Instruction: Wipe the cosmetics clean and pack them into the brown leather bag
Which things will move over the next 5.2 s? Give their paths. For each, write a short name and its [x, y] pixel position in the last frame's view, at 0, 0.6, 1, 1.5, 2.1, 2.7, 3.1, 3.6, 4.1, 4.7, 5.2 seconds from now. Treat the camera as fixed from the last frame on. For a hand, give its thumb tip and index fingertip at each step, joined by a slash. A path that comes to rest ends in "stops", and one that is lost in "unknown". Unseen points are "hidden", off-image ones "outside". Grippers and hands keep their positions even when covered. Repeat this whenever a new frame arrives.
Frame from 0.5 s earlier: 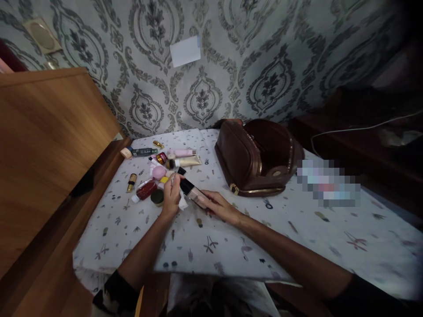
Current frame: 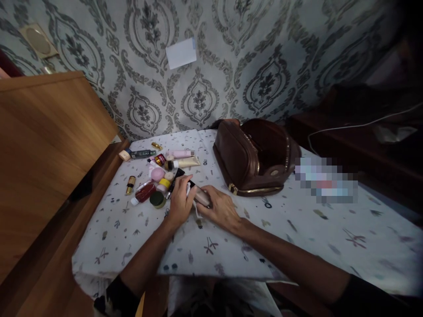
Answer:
beige foundation bottle with black cap: [199, 195] [197, 195] [197, 192] [201, 196] [198, 192] [198, 192] [192, 190] [197, 187] [205, 182] [207, 182] [209, 185]
white wipe: [190, 194] [187, 203] [188, 203] [195, 196] [187, 205] [188, 204] [186, 204] [195, 194] [194, 204] [196, 196] [196, 207]
left hand: [194, 186]/[194, 177] [184, 178]/[190, 183] [181, 178]/[186, 180] [198, 190]/[200, 182] [185, 178]/[191, 184] [184, 179]/[191, 183] [185, 178]/[186, 175] [201, 192]/[196, 173] [198, 191]/[199, 178] [204, 200]/[200, 179] [206, 201]/[206, 186]
right hand: [198, 202]/[200, 192] [197, 202]/[197, 191] [194, 199]/[195, 187] [197, 201]/[196, 191] [197, 197]/[196, 188] [196, 199]/[195, 191] [202, 189]/[193, 188] [198, 197]/[198, 186] [210, 179]/[208, 176] [205, 183]/[212, 185] [206, 190]/[212, 182]

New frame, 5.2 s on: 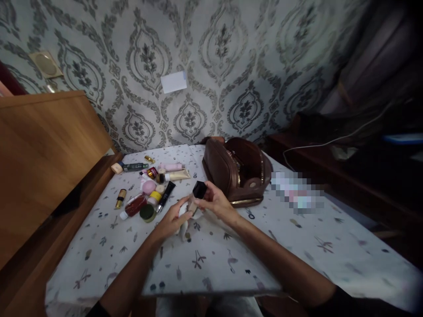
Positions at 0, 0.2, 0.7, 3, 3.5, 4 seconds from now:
beige foundation bottle with black cap: [196, 196] [197, 199] [205, 209] hidden hidden hidden
white wipe: [184, 218] [183, 216] [192, 228] [195, 227] [195, 227] [190, 222]
left hand: [193, 212]/[194, 197] [194, 212]/[194, 197] [192, 212]/[195, 209] [194, 216]/[199, 219] [194, 216]/[199, 219] [196, 207]/[202, 212]
right hand: [193, 200]/[199, 193] [190, 207]/[195, 189] [205, 217]/[200, 199] [255, 166]/[250, 162] [255, 166]/[253, 162] unknown

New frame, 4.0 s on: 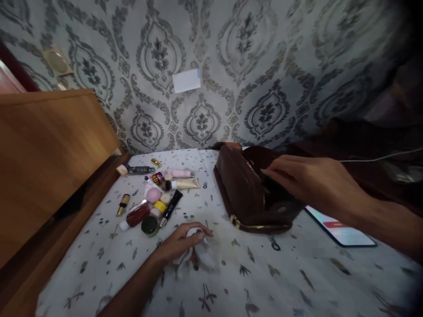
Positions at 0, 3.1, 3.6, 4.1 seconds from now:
white wipe: [198, 250] hidden hidden [199, 239]
dark green bottle with green cap: [140, 170] [160, 221] [171, 216] [183, 204]

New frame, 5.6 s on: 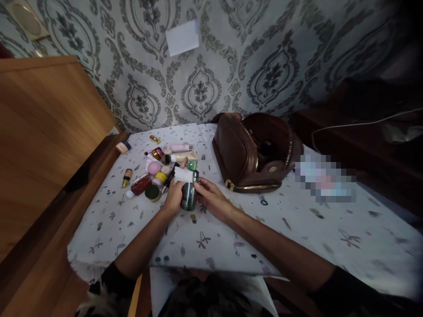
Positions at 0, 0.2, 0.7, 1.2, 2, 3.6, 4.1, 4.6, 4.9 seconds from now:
white wipe: hidden [194, 184] [187, 187] [192, 191] [187, 205] [183, 205] [192, 202] [206, 198] [239, 198]
dark green bottle with green cap: [190, 188] [202, 171] [206, 174] [187, 199] [192, 188] [189, 190] [203, 189] [238, 172] [387, 91]
right hand: [194, 183]/[191, 184] [203, 174]/[201, 176] [217, 164]/[212, 160] [199, 180]/[203, 180] [200, 180]/[197, 176] [199, 186]/[199, 180] [225, 170]/[220, 174] [313, 152]/[286, 156] outside

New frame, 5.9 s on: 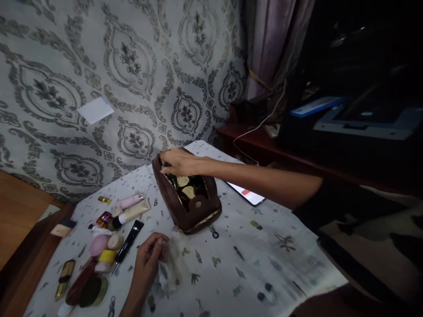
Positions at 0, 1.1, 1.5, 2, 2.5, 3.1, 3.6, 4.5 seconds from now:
white wipe: [166, 269] [165, 278] [166, 273] [129, 263] [139, 240] [143, 258] [139, 256] [146, 258]
black cosmetic tube: [128, 244] [128, 244] [128, 244] [128, 244] [135, 228] [140, 245] [139, 240] [143, 246]
left hand: [162, 237]/[167, 242] [163, 239]/[169, 245] [170, 265]/[167, 248] [119, 261]/[127, 255] [130, 242]/[130, 236] [139, 255]/[138, 234] [133, 256]/[139, 245] [140, 258]/[142, 245]
right hand: [162, 171]/[165, 167] [163, 183]/[156, 174] [131, 268]/[125, 259] [123, 269]/[131, 262] [136, 252]/[140, 246] [136, 248]/[146, 252] [142, 230]/[151, 239] [144, 235]/[153, 245]

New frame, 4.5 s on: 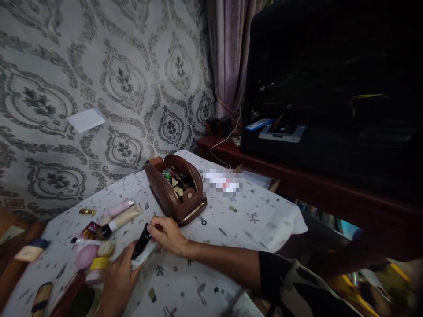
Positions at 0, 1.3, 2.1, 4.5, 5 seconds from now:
white wipe: [143, 256] [142, 274] [129, 283] [169, 209] [170, 208]
left hand: [137, 258]/[139, 244] [143, 269]/[143, 249] [122, 261]/[128, 258] [170, 205]/[172, 185] [171, 204]/[173, 185]
right hand: [145, 228]/[153, 236] [141, 227]/[153, 238] [131, 254]/[134, 251] unknown

